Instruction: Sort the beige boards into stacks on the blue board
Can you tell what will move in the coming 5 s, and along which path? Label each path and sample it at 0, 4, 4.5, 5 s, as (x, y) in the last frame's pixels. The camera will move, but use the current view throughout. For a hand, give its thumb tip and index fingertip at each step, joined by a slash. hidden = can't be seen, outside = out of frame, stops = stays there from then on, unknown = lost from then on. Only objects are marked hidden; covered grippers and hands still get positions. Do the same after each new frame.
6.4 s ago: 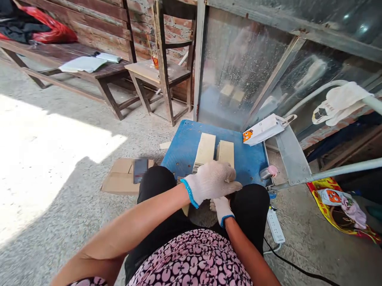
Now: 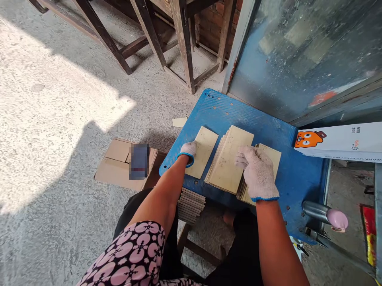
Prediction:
left hand: (194, 142)/(196, 147) (194, 226)/(177, 211) (186, 212)/(178, 206) (176, 219)/(168, 216)
right hand: (244, 146)/(242, 152) (238, 156)/(236, 164) (240, 157)/(238, 164) (241, 155)/(241, 165)

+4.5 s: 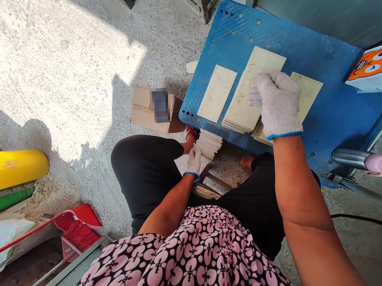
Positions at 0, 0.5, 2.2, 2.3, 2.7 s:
beige board with faint marks: hidden hidden (197, 142) (195, 139) (200, 101)
left hand: (203, 150)/(197, 147) (196, 155)/(190, 154) (183, 133)/(186, 132) (182, 129)/(185, 130) (184, 67)/(186, 73)
right hand: (258, 77)/(254, 85) (259, 73)/(258, 86) (211, 125)/(210, 122) (210, 126)/(208, 123) (214, 91)/(218, 100)

